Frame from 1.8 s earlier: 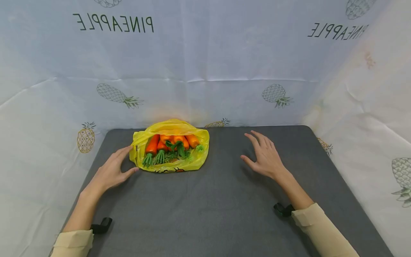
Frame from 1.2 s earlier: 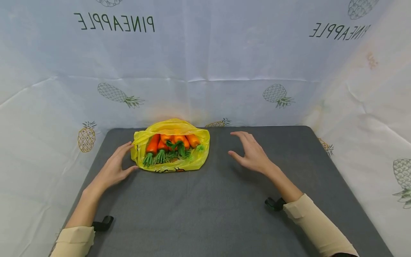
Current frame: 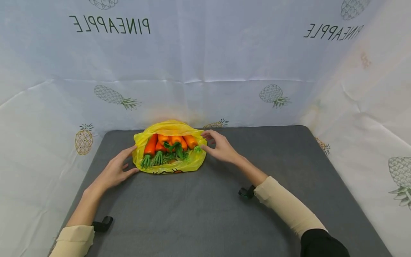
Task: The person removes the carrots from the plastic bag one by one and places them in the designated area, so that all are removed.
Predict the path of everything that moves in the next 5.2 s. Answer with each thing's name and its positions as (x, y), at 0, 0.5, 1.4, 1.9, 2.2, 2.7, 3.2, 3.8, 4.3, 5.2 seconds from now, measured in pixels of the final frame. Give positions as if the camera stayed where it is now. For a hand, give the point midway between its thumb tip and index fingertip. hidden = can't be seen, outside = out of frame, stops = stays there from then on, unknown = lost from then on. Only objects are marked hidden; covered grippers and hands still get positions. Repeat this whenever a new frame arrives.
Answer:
orange carrot with green leaves: (191, 142) (191, 142) (191, 141) (191, 141) (192, 140) (197, 140) (199, 140) (198, 140) (205, 135) (225, 131)
right hand: (201, 141) (191, 140) (186, 142) (188, 141) (191, 140) (196, 140) (201, 142) (203, 144) (211, 140) (230, 135)

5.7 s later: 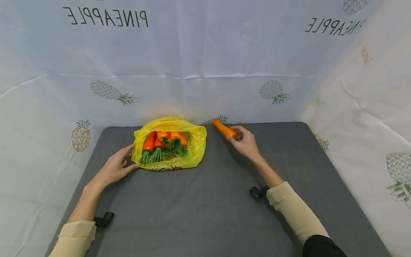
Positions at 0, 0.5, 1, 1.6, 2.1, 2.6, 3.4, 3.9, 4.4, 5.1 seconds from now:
right hand: (229, 134) (227, 135) (225, 136) (224, 139) (223, 136) (220, 131) (204, 126) (194, 126) (185, 127) (176, 131)

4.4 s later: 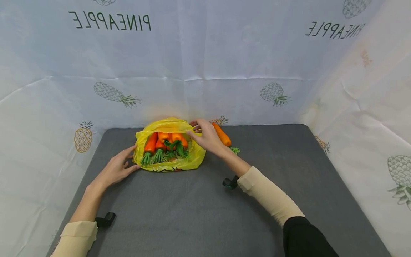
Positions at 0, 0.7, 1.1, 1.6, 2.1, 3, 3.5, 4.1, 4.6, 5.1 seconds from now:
orange carrot with dark green leaves: (177, 138) (177, 138) (176, 136) (176, 136) (176, 138) (179, 137) (182, 138) (184, 137) (188, 135) (203, 129)
right hand: (186, 128) (177, 133) (173, 135) (170, 137) (169, 138) (174, 138) (179, 139) (184, 140) (191, 138) (207, 132)

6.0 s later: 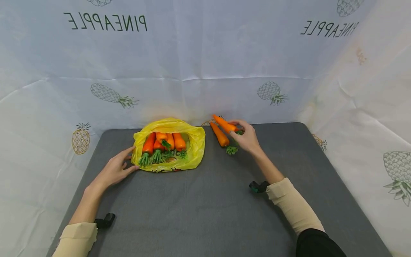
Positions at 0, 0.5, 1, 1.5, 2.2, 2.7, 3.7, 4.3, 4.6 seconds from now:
orange carrot with dark green leaves: (226, 125) (230, 127) (229, 131) (229, 133) stops
right hand: (229, 127) (232, 129) (232, 132) (231, 137) (234, 135) (234, 131) (210, 130) (190, 136) (186, 138)

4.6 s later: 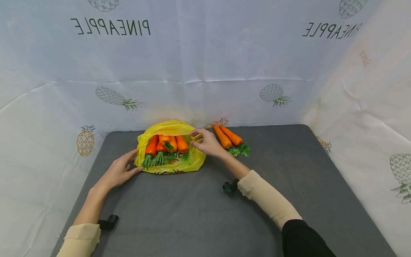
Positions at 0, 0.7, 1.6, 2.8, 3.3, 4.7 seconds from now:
thick orange carrot with green leaves: (182, 144) (182, 144) (182, 144) (184, 145) (181, 148) (210, 133)
right hand: (189, 139) (180, 143) (175, 147) (180, 149) (178, 154) (209, 140)

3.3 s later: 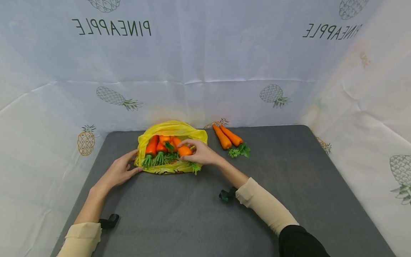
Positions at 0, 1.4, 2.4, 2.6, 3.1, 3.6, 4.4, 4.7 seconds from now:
thick orange carrot with green leaves: (182, 148) (210, 133) (240, 129) (243, 131) (247, 136) (246, 137) (243, 137) (243, 137)
right hand: (178, 154) (209, 140) (240, 133) (243, 134) (247, 137) (247, 139) (247, 141) (250, 138)

